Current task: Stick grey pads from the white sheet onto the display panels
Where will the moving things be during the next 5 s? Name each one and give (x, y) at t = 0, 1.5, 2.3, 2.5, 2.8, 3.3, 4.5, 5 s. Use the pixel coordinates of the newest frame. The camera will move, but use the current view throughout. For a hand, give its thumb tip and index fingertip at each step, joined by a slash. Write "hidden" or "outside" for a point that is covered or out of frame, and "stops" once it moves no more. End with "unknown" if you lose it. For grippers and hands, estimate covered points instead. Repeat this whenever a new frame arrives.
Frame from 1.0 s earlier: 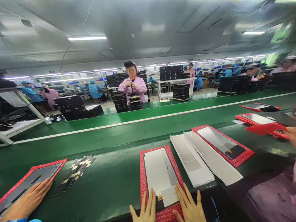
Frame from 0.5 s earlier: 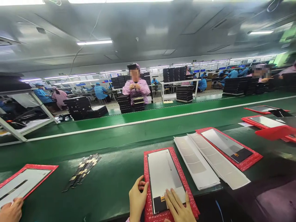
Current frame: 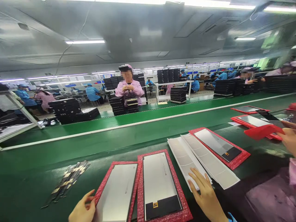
display panel on red bubble wrap: (116, 194) (158, 182) stops
grey adhesive pad: hidden (187, 170) (185, 172) (180, 179) (171, 188) (171, 193) (169, 203) (168, 204)
left hand: (94, 200)/(94, 192) (189, 169)/(185, 169) (187, 174)/(185, 176) (180, 184)/(178, 185) (171, 193)/(169, 195) (167, 198)/(165, 201) (160, 206)/(159, 206) (160, 206)/(159, 206)
right hand: (190, 185)/(187, 173) (190, 170)/(186, 166) (190, 180)/(188, 171) (180, 196)/(178, 181) (179, 185)/(181, 176) (180, 190)/(179, 181) (180, 201)/(177, 188) (180, 201)/(177, 189)

